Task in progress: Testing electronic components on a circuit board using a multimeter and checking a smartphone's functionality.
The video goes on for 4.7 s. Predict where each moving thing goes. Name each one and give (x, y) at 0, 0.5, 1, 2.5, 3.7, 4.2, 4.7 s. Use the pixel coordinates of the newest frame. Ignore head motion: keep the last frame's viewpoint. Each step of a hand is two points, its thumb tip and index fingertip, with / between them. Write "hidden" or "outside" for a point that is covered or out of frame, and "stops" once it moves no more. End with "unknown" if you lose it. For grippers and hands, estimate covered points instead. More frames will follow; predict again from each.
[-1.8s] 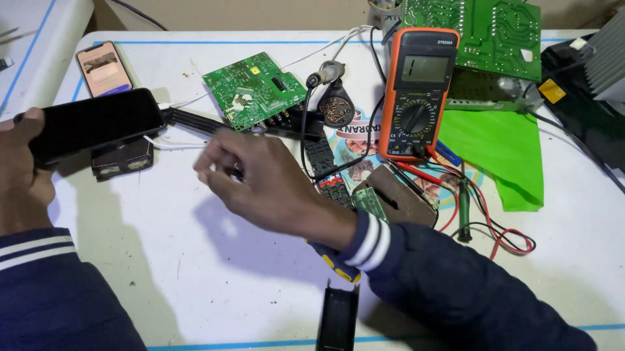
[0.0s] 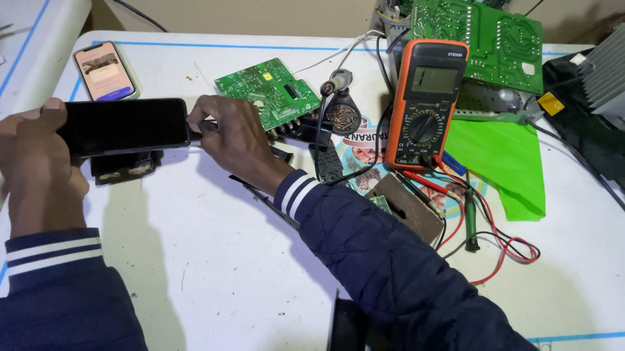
black smartphone: (119, 127) (130, 129) (154, 134) (448, 170) (422, 151) (423, 152) (418, 151)
white charging cable: (207, 125) (211, 113) (215, 101) stops
right hand: (213, 129)/(193, 128) (210, 123)/(195, 114) (419, 197)/(421, 207) (491, 132)/(435, 150) (424, 174)/(421, 159) (414, 182)/(420, 155) (413, 181)/(417, 155)

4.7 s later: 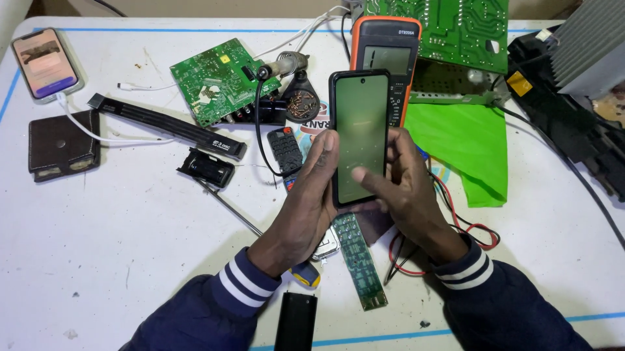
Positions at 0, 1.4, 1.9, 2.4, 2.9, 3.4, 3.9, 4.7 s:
black smartphone: (359, 137) (352, 134) (368, 140) (386, 154) (384, 151) (355, 151) (344, 150) (334, 153)
left hand: (330, 147)/(330, 125) (321, 133)/(349, 112) (341, 141)/(371, 123) (353, 146)/(396, 141) (347, 148)/(394, 145) (315, 132)/(373, 148) (313, 137)/(359, 143) (310, 139)/(349, 137)
right hand: (353, 169)/(363, 142) (363, 191)/(358, 134) (410, 125)/(385, 143) (411, 143)/(398, 122) (441, 117)/(413, 122) (421, 163)/(420, 125) (413, 132)/(411, 117) (409, 135)/(418, 124)

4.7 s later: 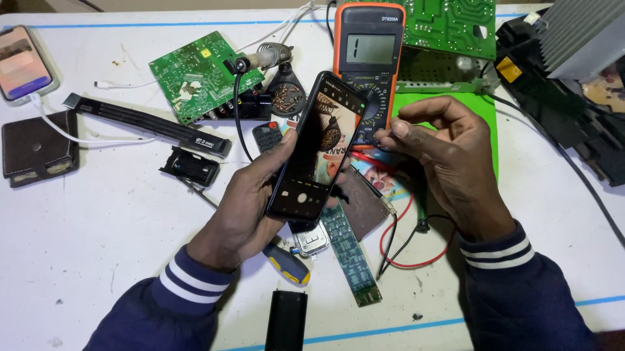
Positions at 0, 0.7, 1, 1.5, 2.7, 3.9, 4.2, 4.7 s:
black smartphone: (317, 148) (327, 170) (329, 181) (331, 196) (322, 219) stops
tiny LED component: hidden hidden hidden (376, 142) (345, 176) (340, 167) stops
left hand: (291, 134)/(334, 131) (304, 139)/(347, 167) (309, 145)/(318, 195) (320, 168)/(321, 161) (340, 178)/(339, 173) (336, 176)/(333, 169) (334, 176)/(333, 168) (330, 173)/(342, 176)
right hand: (396, 127)/(405, 115) (415, 112)/(413, 110) (409, 111)/(410, 115) (384, 139)/(386, 124) (348, 183)/(366, 153) (344, 178)/(376, 159) (343, 177)/(376, 159) (348, 166)/(363, 154)

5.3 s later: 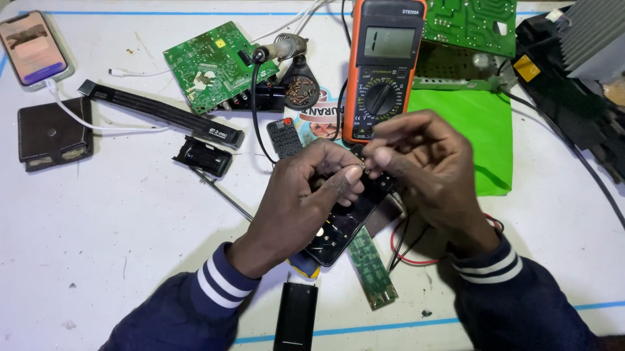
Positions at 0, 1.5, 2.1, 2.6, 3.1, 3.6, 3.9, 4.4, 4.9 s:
red multimeter probe: hidden (423, 169) (454, 127) (428, 155) (430, 161) (435, 160) (430, 161) (418, 150) (424, 137)
black multimeter probe: hidden (407, 170) (402, 126) (407, 151) (405, 156) (407, 155) (401, 155) (384, 140) (396, 124)
tiny LED component: (363, 167) hidden hidden (352, 154) (353, 157) (356, 159) (355, 160) (346, 150) (345, 148)
left hand: (357, 171)/(359, 173) (337, 152)/(352, 148) (335, 153)/(347, 139) (342, 159)/(345, 142) (348, 163)/(350, 151) (354, 168)/(349, 153) (352, 167)/(352, 147) (341, 159)/(343, 143) (336, 153)/(345, 139)
right hand: (376, 156)/(381, 133) (425, 188)/(433, 175) (417, 150)/(405, 110) (359, 161)/(359, 148) (357, 163)/(362, 158) (359, 162)/(366, 159) (358, 166)/(367, 160) (372, 152)/(359, 144) (398, 132)/(383, 148)

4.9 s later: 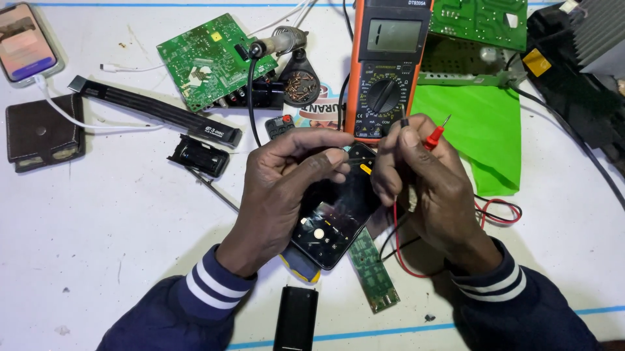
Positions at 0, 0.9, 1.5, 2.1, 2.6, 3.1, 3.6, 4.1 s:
red multimeter probe: (434, 137) (409, 175) (396, 175) (385, 175) (385, 176) (387, 174) (387, 183) (390, 179)
black multimeter probe: (404, 124) (368, 160) (367, 164) (363, 163) (359, 177) (356, 191) (353, 204) (344, 200)
left hand: (340, 154)/(348, 139) (344, 155)/(350, 132) (348, 158)/(351, 142) (348, 157)/(348, 150) (337, 153)/(323, 126) (345, 160)/(339, 146) (344, 161)/(335, 145) (340, 158)/(337, 139)
right hand: (406, 132)/(389, 149) (366, 168)/(374, 157) (359, 170)/(369, 158) (358, 172)/(364, 165) (362, 173)/(365, 166) (357, 171)/(367, 168) (349, 173)/(357, 164) (343, 173)/(356, 173)

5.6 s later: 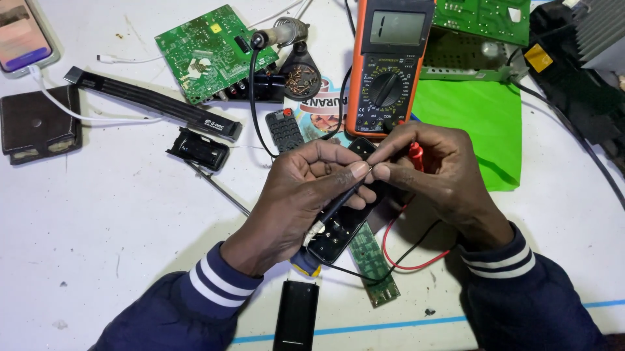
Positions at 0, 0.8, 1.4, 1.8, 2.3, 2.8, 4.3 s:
red multimeter probe: (416, 156) (409, 165) (427, 151) (417, 151) (403, 153) (403, 154) (412, 164)
black multimeter probe: (337, 202) (345, 202) (368, 170) (327, 178) (322, 177) (322, 178) (317, 159)
tiny LED component: (371, 167) (375, 174) (377, 160) (368, 160) (360, 155) (358, 161) hidden
left hand: (359, 171)/(358, 167) (369, 174)/(355, 170) (367, 176)/(367, 171) (364, 167)/(368, 162) (350, 162)/(351, 163) (350, 164)/(349, 171) (359, 157)/(358, 161)
right hand: (375, 166)/(374, 160) (371, 184)/(371, 174) (382, 165)/(379, 153) (373, 166)/(376, 157) (361, 162)/(365, 152) (364, 159)/(369, 160) (369, 148)/(373, 151)

